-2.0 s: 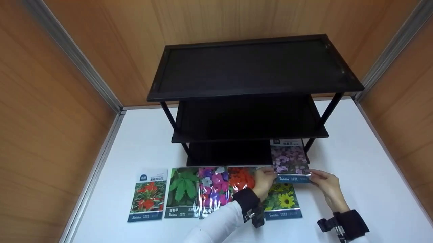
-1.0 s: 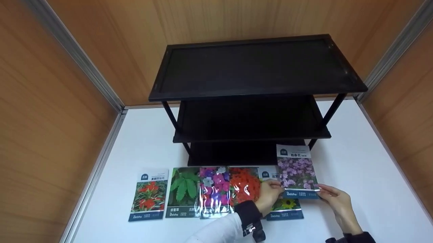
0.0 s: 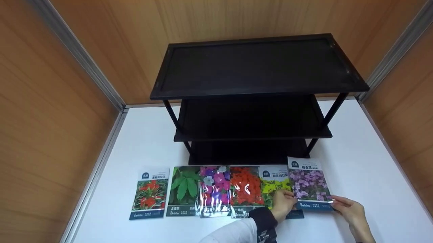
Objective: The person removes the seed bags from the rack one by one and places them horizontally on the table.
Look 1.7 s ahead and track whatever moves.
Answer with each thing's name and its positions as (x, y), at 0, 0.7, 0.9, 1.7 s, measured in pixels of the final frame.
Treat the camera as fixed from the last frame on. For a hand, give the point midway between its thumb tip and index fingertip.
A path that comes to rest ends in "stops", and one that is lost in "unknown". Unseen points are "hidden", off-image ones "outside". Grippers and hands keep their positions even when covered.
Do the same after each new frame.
right hand: (326, 202) (332, 206) (332, 208) unknown

